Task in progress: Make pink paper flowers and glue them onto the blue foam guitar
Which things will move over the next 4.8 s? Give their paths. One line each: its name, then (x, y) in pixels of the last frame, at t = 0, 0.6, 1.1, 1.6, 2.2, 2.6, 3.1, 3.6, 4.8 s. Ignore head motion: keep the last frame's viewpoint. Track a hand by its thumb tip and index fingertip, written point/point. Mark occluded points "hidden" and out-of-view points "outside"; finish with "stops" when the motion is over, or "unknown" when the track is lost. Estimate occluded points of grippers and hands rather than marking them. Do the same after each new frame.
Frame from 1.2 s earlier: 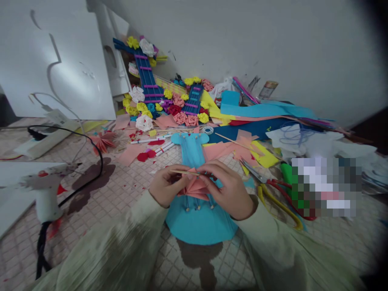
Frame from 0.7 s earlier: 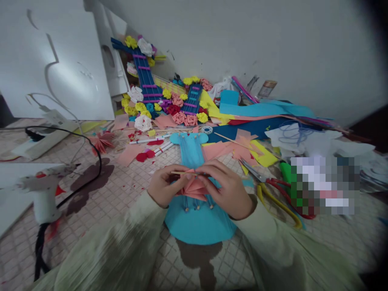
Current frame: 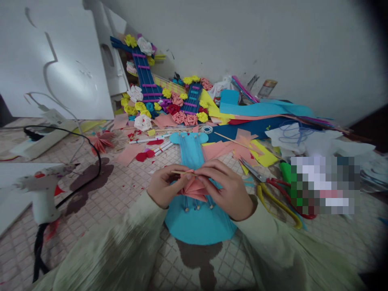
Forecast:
short wooden stick: (187, 172) (187, 173) (187, 174) (190, 175) (191, 179) (196, 173) (197, 174) (201, 177) (202, 182)
left hand: (192, 176)/(193, 174) (192, 175)/(194, 172) (193, 176)/(192, 175) (193, 179)/(196, 173) (191, 184)/(195, 173) (195, 185)/(194, 167) (197, 186)/(199, 182) (198, 185)/(198, 187) (191, 177)/(193, 182)
right hand: (202, 178)/(193, 175) (205, 178)/(193, 176) (203, 179)/(193, 178) (197, 179)/(196, 176) (197, 182)/(195, 181) (201, 177)/(198, 178) (202, 176)/(202, 177) (201, 179)/(205, 177) (197, 184)/(196, 176)

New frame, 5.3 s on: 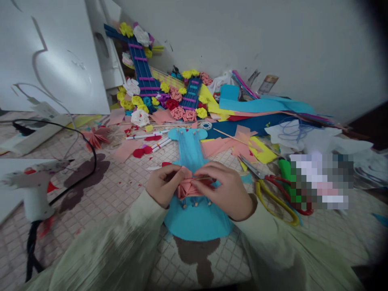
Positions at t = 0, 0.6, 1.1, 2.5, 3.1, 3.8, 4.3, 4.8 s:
pink folded paper flower: (189, 186) (191, 175) (188, 182) (192, 174) (187, 180) (187, 181) (186, 181) (189, 178)
short wooden stick: (199, 179) (193, 171) (195, 179) (193, 171) (195, 180) (197, 180) (195, 182) (196, 178)
left hand: (186, 169)/(189, 176) (198, 182)/(192, 174) (183, 170)/(186, 175) (194, 179)/(191, 173) (187, 173)/(187, 178) (186, 173)/(186, 178) (190, 175)/(188, 181) (191, 177)/(190, 176)
right hand: (194, 181)/(194, 179) (201, 173)/(198, 174) (195, 181)/(194, 181) (201, 173)/(200, 173) (193, 182)/(193, 183) (194, 183)/(194, 183) (193, 183)/(193, 185) (197, 180)/(196, 181)

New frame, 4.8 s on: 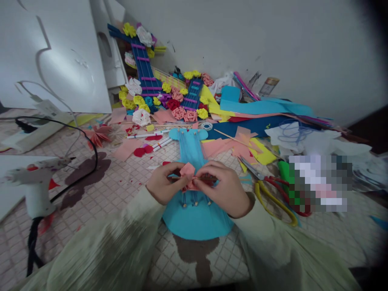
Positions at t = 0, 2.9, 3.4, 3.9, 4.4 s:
pink folded paper flower: (189, 177) (188, 187) stops
short wooden stick: (196, 178) (190, 181) stops
white hot glue gun: (36, 184) hidden (168, 238) (171, 236) (173, 234)

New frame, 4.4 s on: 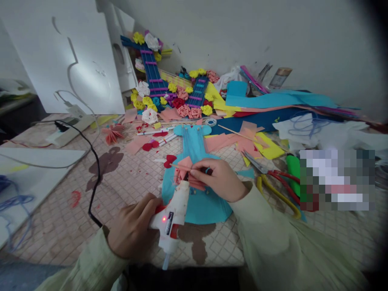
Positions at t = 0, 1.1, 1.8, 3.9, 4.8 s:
white hot glue gun: (173, 216) (172, 216) (170, 215) (69, 166) (74, 168)
left hand: (142, 223)/(162, 208) (144, 222)/(162, 212) (143, 221)/(159, 212) (87, 164)/(83, 179) (164, 200)/(165, 173)

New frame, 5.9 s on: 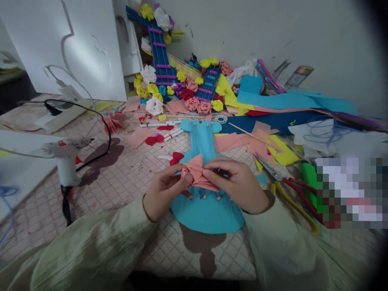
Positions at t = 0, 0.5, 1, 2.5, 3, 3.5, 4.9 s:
pink folded paper flower: (196, 174) (196, 173) (196, 175) (195, 176) (193, 171) (187, 165) (186, 165)
left hand: (195, 179)/(195, 176) (195, 178)/(197, 178) (194, 179)/(197, 183) (195, 175)/(194, 176) (196, 180)/(190, 178) (188, 170)/(188, 163) (184, 170)/(185, 163)
right hand: (205, 172)/(202, 174) (206, 173)/(203, 175) (204, 177)/(204, 177) (200, 179)/(203, 177) (208, 170)/(205, 173) (211, 171)/(210, 173) (211, 174)/(212, 177)

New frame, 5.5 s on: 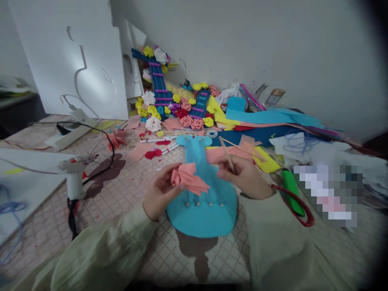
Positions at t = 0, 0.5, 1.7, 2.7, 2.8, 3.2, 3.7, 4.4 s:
pink folded paper flower: (188, 178) (211, 186) (198, 183) (196, 180) (196, 180) (198, 181) (197, 183) (199, 190)
short wooden stick: (227, 154) (219, 164) (204, 168) (207, 166) (207, 166) (207, 166) (203, 163) (193, 177)
left hand: (185, 185)/(180, 166) (208, 180)/(206, 181) (198, 182)/(194, 178) (195, 179)/(194, 177) (194, 178)/(194, 177) (191, 175)/(192, 181) (194, 176)/(196, 181) (197, 181)/(202, 181)
right hand: (215, 174)/(213, 165) (211, 172)/(211, 176) (202, 177)/(208, 184) (202, 178)/(205, 182) (202, 178)/(206, 182) (202, 177)/(207, 182) (210, 170)/(203, 173) (203, 180)/(195, 175)

